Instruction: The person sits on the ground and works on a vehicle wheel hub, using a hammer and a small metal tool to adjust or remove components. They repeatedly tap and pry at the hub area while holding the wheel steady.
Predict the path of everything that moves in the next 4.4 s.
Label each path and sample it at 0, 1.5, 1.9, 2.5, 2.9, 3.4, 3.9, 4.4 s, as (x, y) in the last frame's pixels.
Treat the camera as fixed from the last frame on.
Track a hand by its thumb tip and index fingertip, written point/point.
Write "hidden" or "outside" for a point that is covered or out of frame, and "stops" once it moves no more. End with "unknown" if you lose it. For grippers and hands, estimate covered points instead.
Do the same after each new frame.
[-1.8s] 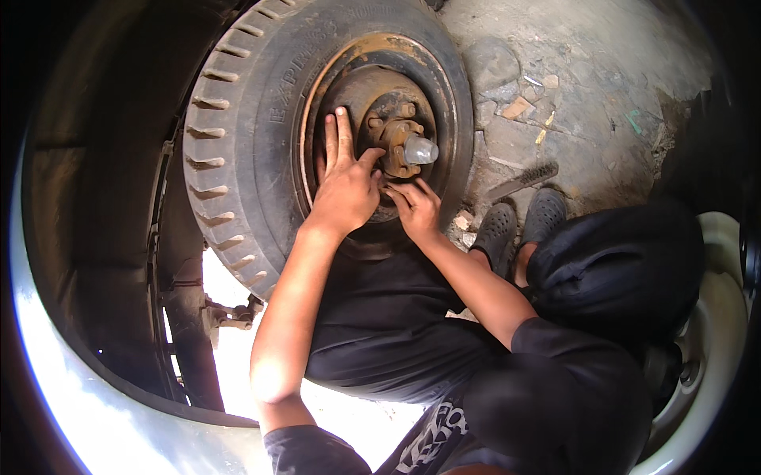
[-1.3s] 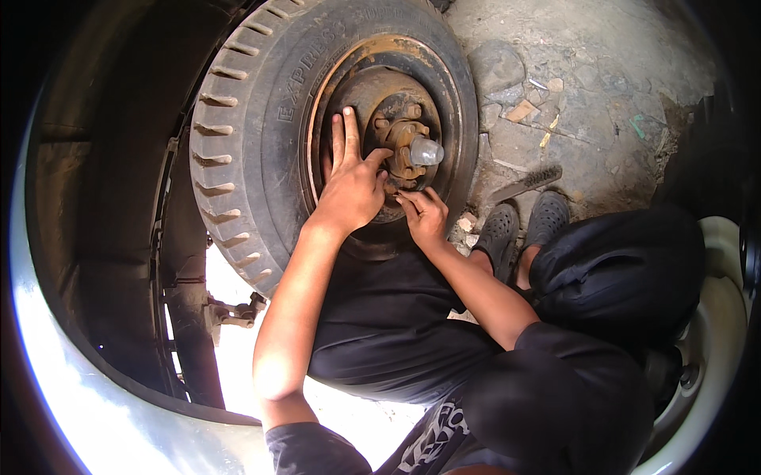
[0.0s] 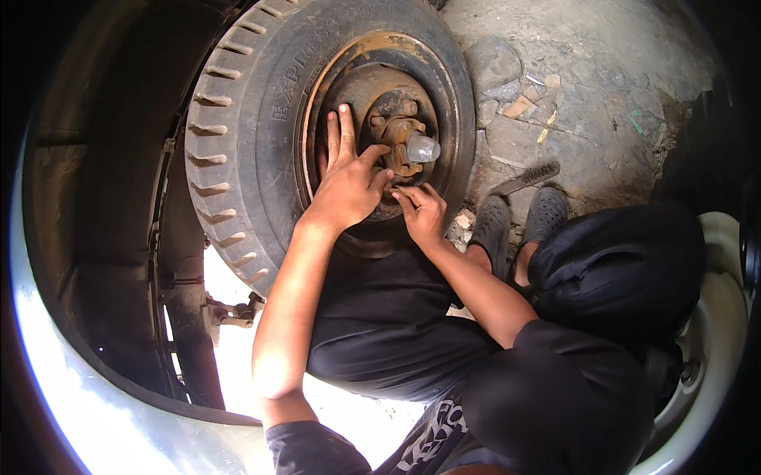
folded reddish-brown sandpaper: (394, 188) (392, 188) (396, 191) (382, 185) (362, 190) hidden hidden hidden
left hand: (385, 176)/(386, 150) (404, 166)/(386, 125) (403, 166)/(386, 128) (367, 117)/(377, 93) (336, 124)/(359, 100) (242, 112)/(241, 90) (266, 110)/(273, 90) (270, 107)/(278, 93)
right hand: (396, 192)/(398, 186) (394, 194)/(397, 187) (397, 193)/(401, 187) (370, 184)/(378, 166) (361, 184)/(366, 178) (372, 156)/(361, 153) (458, 214)/(437, 188) (446, 209)/(428, 188)

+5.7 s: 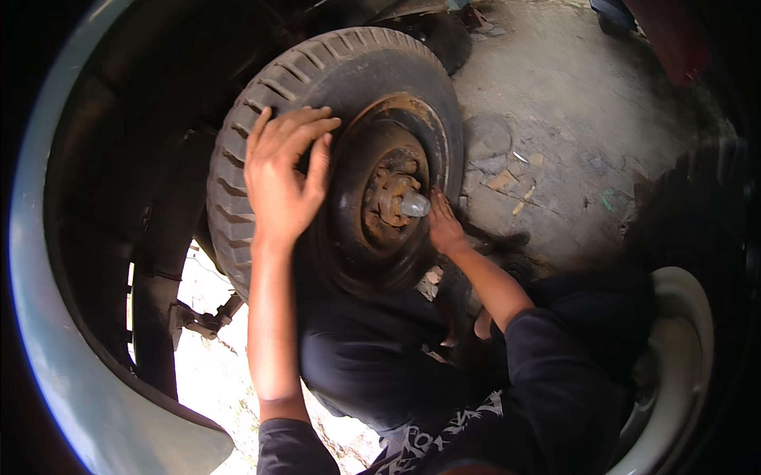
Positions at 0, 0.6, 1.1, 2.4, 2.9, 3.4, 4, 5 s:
left hand: (321, 135)/(329, 123) (326, 132)/(336, 119) (330, 134)/(332, 126) (305, 133)/(313, 109) (286, 135)/(301, 110) (299, 134)/(312, 113) (310, 138)/(323, 121) (333, 130)/(336, 117)
right hand: (437, 226)/(430, 199) (431, 249)/(427, 219) (413, 272)/(401, 254) (341, 248)/(336, 225) (330, 172)/(335, 162) (332, 179)/(344, 151) (375, 106)/(358, 102) (358, 123)/(344, 121)

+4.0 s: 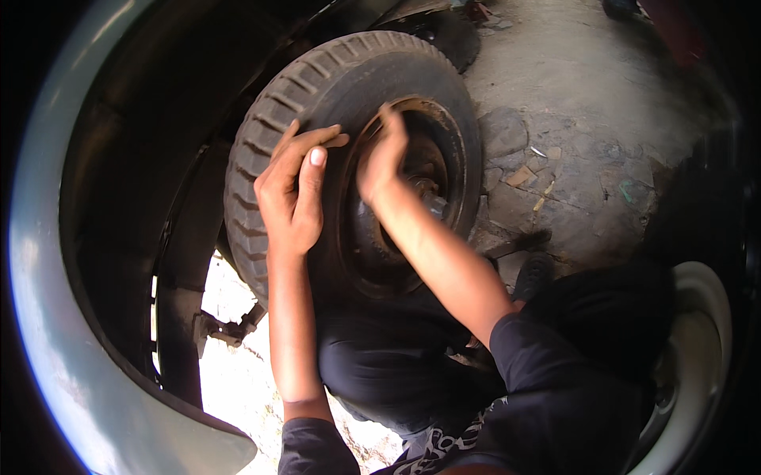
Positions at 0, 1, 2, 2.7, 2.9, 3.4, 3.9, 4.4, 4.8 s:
folded reddish-brown sandpaper: hidden hidden hidden (396, 117) (395, 119) (392, 122) (377, 134) (354, 258) (361, 219)
left hand: (319, 147)/(331, 129) (342, 137)/(344, 123) (347, 140)/(351, 131) (343, 145)/(350, 135) (334, 150)/(345, 142) (334, 153)/(345, 141) (339, 152)/(349, 137) (348, 159)/(352, 142) (356, 161)/(362, 146)
right hand: (385, 108)/(369, 104) (369, 127)/(355, 125) (376, 136)/(382, 120) (423, 105)/(390, 95) (413, 132)/(378, 121) (426, 100)/(408, 105) (396, 113)/(371, 114) (357, 286)/(347, 229) (357, 232)/(351, 192)

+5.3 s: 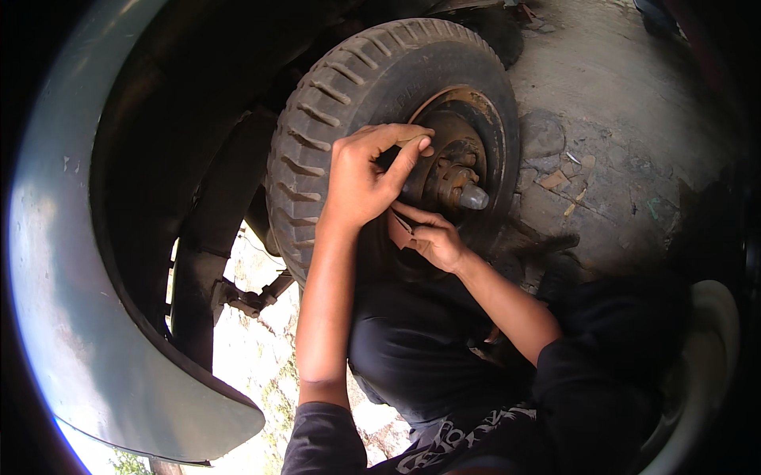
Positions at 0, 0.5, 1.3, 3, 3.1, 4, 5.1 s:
folded reddish-brown sandpaper: (400, 228) (381, 233) (394, 181) hidden hidden hidden hidden
left hand: (418, 140)/(422, 132) (382, 124)/(387, 118) (390, 127)/(396, 125) (397, 133)/(401, 129) (398, 134)/(402, 130) (391, 127)/(397, 123) (395, 126)/(402, 121)
right hand: (412, 234)/(388, 203) (382, 231)/(377, 215) (395, 152)/(390, 155) (372, 268)/(380, 208) (368, 258)/(381, 196) (377, 157)/(421, 111) (461, 75)/(476, 94)

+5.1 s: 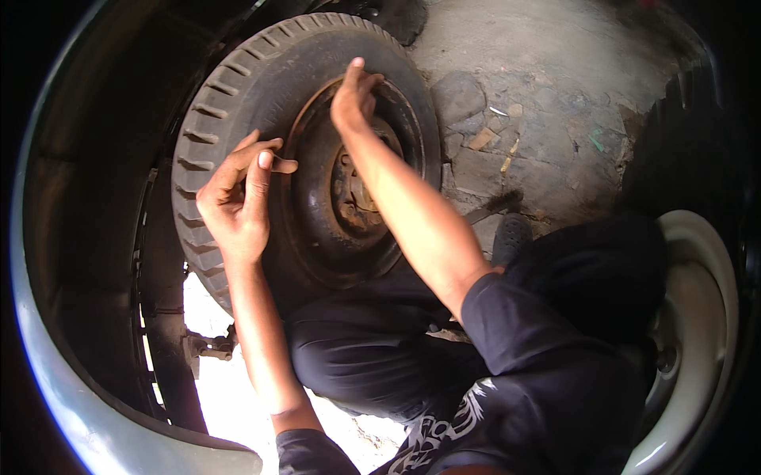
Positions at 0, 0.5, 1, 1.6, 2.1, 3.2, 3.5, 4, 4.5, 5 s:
folded reddish-brown sandpaper: hidden hidden hidden hidden hidden hidden (374, 93) (426, 158) (407, 157) (404, 157)
left hand: (270, 143)/(279, 134) (277, 132)/(285, 124) (282, 132)/(289, 127) (272, 129)/(281, 126) (278, 124)/(287, 121) (258, 134)/(270, 129) (262, 132)/(274, 127) (318, 148)/(321, 134) (399, 184)/(407, 141) (385, 174)/(393, 141)
right hand: (348, 61)/(377, 75) (338, 62)/(369, 71) (378, 63)/(411, 82) (363, 53)/(395, 72) (374, 52)/(403, 72) (353, 95)/(398, 71) (357, 95)/(392, 66) (427, 158)/(428, 144) (416, 144)/(405, 131) (404, 148)/(401, 136)

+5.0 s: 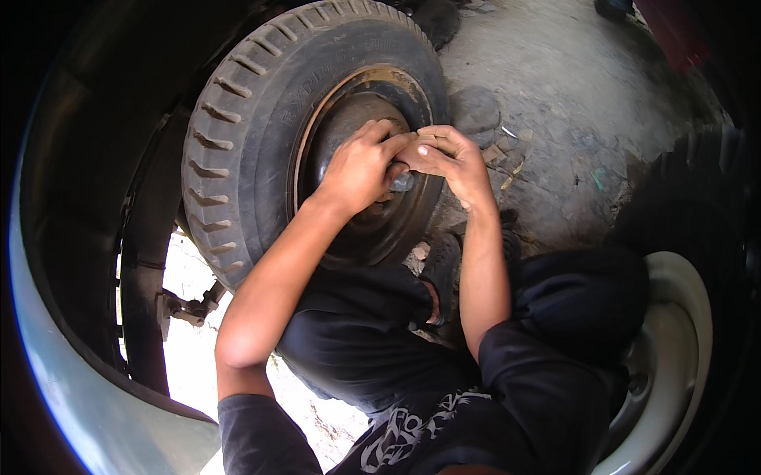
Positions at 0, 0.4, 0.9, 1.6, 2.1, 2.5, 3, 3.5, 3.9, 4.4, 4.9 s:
folded reddish-brown sandpaper: (419, 154) (411, 151) (420, 144) (420, 153) (408, 150) (403, 146) (428, 142) (350, 109) (341, 116) (335, 120) (348, 109)
left hand: (397, 166)/(412, 137) (388, 161)/(402, 143) (403, 163)/(409, 120) (395, 151)/(404, 138) (396, 143)/(399, 135) (401, 143)/(400, 132) (403, 140)/(404, 130) (268, 91)/(277, 91) (269, 92)/(279, 94) (268, 94)/(279, 99) (269, 93)/(282, 100)
right hand: (420, 146)/(418, 134) (409, 148)/(411, 138) (425, 148)/(419, 147) (423, 156)/(417, 137) (416, 146)/(416, 132) (406, 143)/(409, 124) (423, 141)/(421, 126) (357, 110)/(347, 102) (354, 113)/(341, 108) (348, 118)/(338, 112) (352, 111)/(345, 103)

